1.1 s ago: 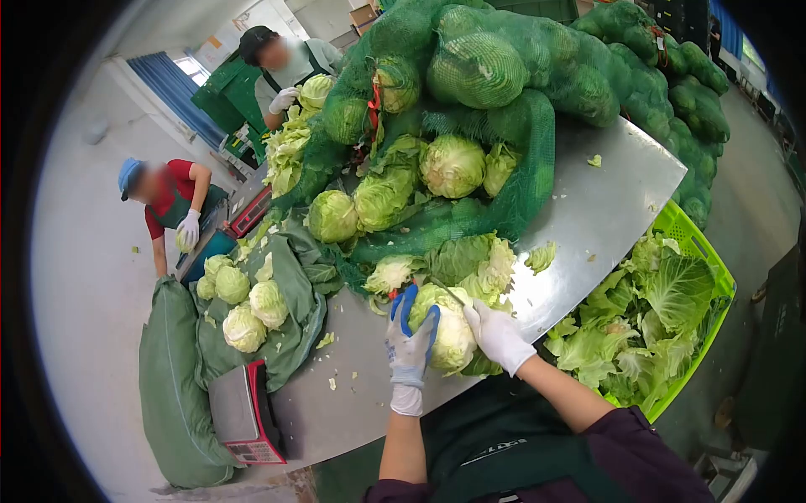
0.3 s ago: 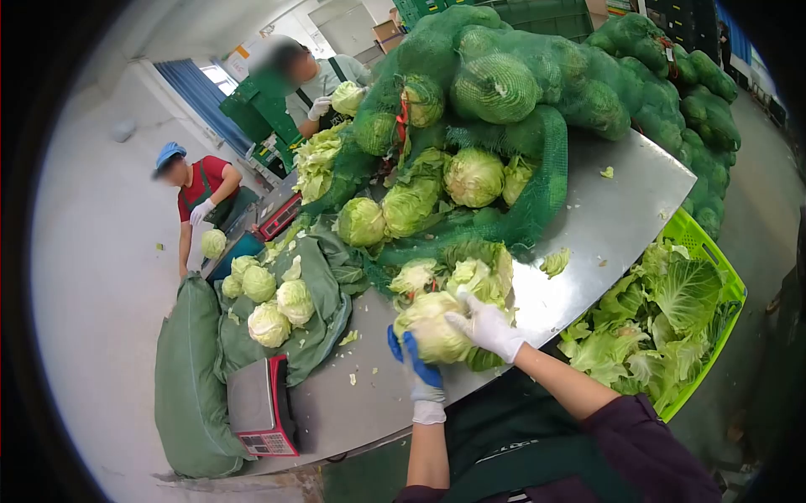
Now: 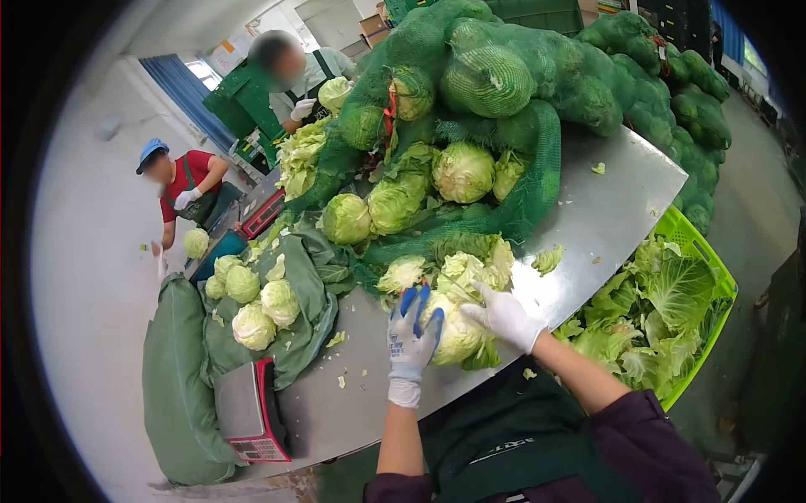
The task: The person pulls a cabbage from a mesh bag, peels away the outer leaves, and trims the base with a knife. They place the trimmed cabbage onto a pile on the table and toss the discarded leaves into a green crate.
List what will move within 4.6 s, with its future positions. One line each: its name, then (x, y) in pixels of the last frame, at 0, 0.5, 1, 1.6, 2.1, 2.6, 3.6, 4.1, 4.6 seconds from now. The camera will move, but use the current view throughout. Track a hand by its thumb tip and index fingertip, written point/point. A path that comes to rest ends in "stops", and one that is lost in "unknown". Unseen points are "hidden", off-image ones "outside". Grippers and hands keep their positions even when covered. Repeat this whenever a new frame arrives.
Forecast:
pale green cabbage: (450, 328) (451, 329) (450, 335) (440, 314) (447, 308) (448, 314) (443, 332) (419, 331) (436, 332)
small knife: hidden (496, 269) (481, 273) (463, 278) (484, 266) (502, 256) hidden hidden hidden
left hand: (435, 313)/(423, 291) (432, 321)/(418, 301) (432, 344)/(415, 325) (416, 326)/(404, 305) (444, 298)/(416, 281) (447, 301)/(420, 289) (444, 340)/(417, 322) (395, 326)/(384, 315) (416, 322)/(399, 304)
right hand: (464, 305)/(470, 285) (490, 280)/(503, 288) (460, 287)/(481, 271) (462, 300)/(474, 280) (465, 310)/(484, 290) (496, 270)/(507, 270) (439, 283)/(458, 278) (453, 324)/(462, 311) (462, 328)/(464, 296)

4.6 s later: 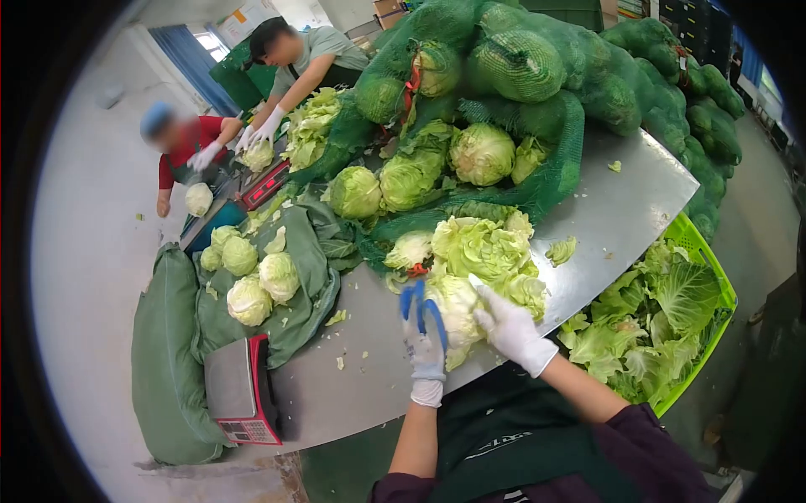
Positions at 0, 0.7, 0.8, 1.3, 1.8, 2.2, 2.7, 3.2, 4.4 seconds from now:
pale green cabbage: (450, 316) (470, 309) (463, 314) (451, 322) (443, 322) (427, 330) (420, 327) (401, 333) (402, 337)
small knife: hidden hidden hidden hidden hidden hidden (433, 278) hidden (450, 232)
left hand: (429, 304)/(412, 284) (456, 299)/(445, 280) (449, 305)/(443, 284) (472, 325)/(441, 289) (442, 319)/(409, 288) (438, 349)/(394, 322) (418, 338)/(401, 306) (421, 357)/(385, 321) (395, 355)/(371, 326)
right hand: (477, 313)/(481, 279) (494, 252)/(508, 258) (492, 250)/(510, 250) (443, 288)/(449, 262) (439, 277)/(457, 267) (414, 301)/(427, 268) (424, 289)/(435, 283) (430, 295)/(445, 290) (459, 261)/(463, 260)

